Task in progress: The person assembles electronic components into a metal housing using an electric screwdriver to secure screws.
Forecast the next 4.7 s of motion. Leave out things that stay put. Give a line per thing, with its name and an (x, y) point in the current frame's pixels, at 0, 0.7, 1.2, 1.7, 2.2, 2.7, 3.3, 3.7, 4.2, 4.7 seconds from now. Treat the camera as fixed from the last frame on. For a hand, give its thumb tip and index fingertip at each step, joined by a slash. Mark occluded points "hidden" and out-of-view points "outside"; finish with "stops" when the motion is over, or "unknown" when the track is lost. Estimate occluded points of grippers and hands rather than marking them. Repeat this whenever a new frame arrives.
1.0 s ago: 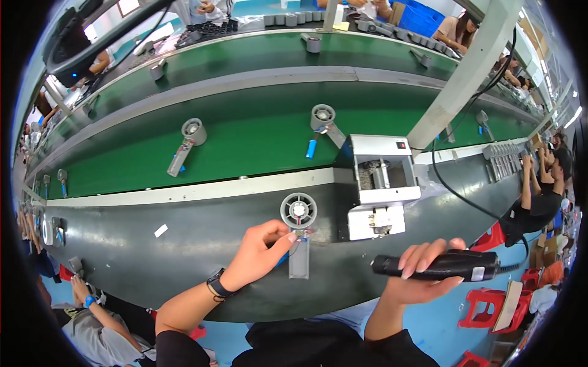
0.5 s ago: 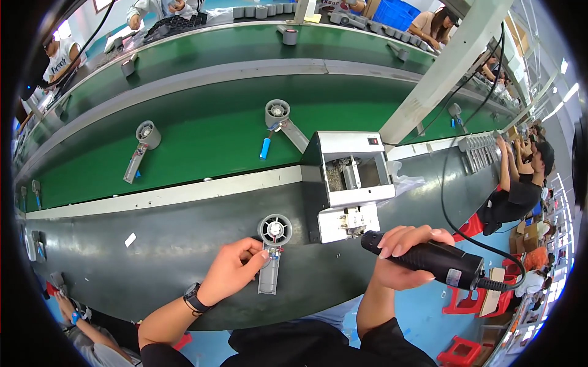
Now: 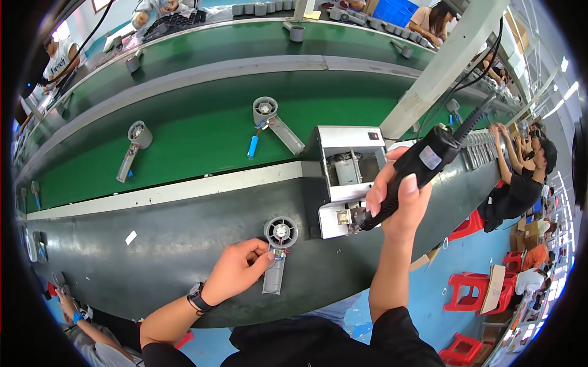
black electric screwdriver: (411, 174) (375, 245) (371, 232) (376, 235) (385, 230) (398, 220) (363, 213) (347, 216) (363, 209) (352, 215)
gray handheld fan housing with blue battery: (278, 250) (290, 235) (298, 226) (306, 221) (315, 215) (202, 137) stops
gray handheld fan housing with blue battery: (275, 123) (275, 123) (275, 123) (275, 123) (275, 123) (275, 123) (316, 132) (382, 166) (387, 162) (375, 169)
left hand: (270, 257)/(268, 257) (293, 249)/(289, 248) (301, 243)/(296, 243) (306, 237)/(300, 239) (304, 227)/(300, 227) (173, 135)/(171, 137) (264, 143)/(258, 135) (320, 196)/(312, 179) (322, 200)/(327, 195) (318, 196)/(321, 192)
right hand: (415, 178)/(390, 154) (392, 264)/(382, 215) (388, 252)/(378, 206) (377, 257)/(374, 218) (404, 247)/(397, 209) (416, 222)/(405, 201) (358, 219)/(348, 199) (339, 221)/(326, 202) (349, 212)/(342, 194) (337, 222)/(329, 204)

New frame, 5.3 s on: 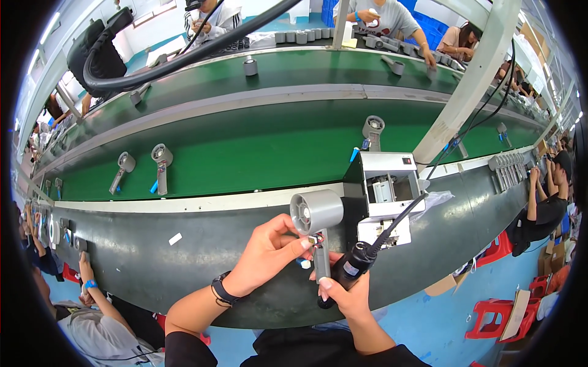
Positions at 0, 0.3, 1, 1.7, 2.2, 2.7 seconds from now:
black electric screwdriver: (347, 272) (354, 268) (371, 254) (457, 259) (445, 212) (433, 189)
gray handheld fan housing with blue battery: (320, 233) (317, 233) (337, 249) (333, 244) stops
left hand: (306, 241)/(311, 235) (311, 241)/(319, 234) (328, 259)/(331, 252) (323, 254)/(319, 254) stops
right hand: (323, 279)/(322, 255) (345, 274)/(334, 251) (343, 262)/(348, 248) (471, 275)/(473, 237) (436, 234)/(429, 191) (434, 205)/(415, 172)

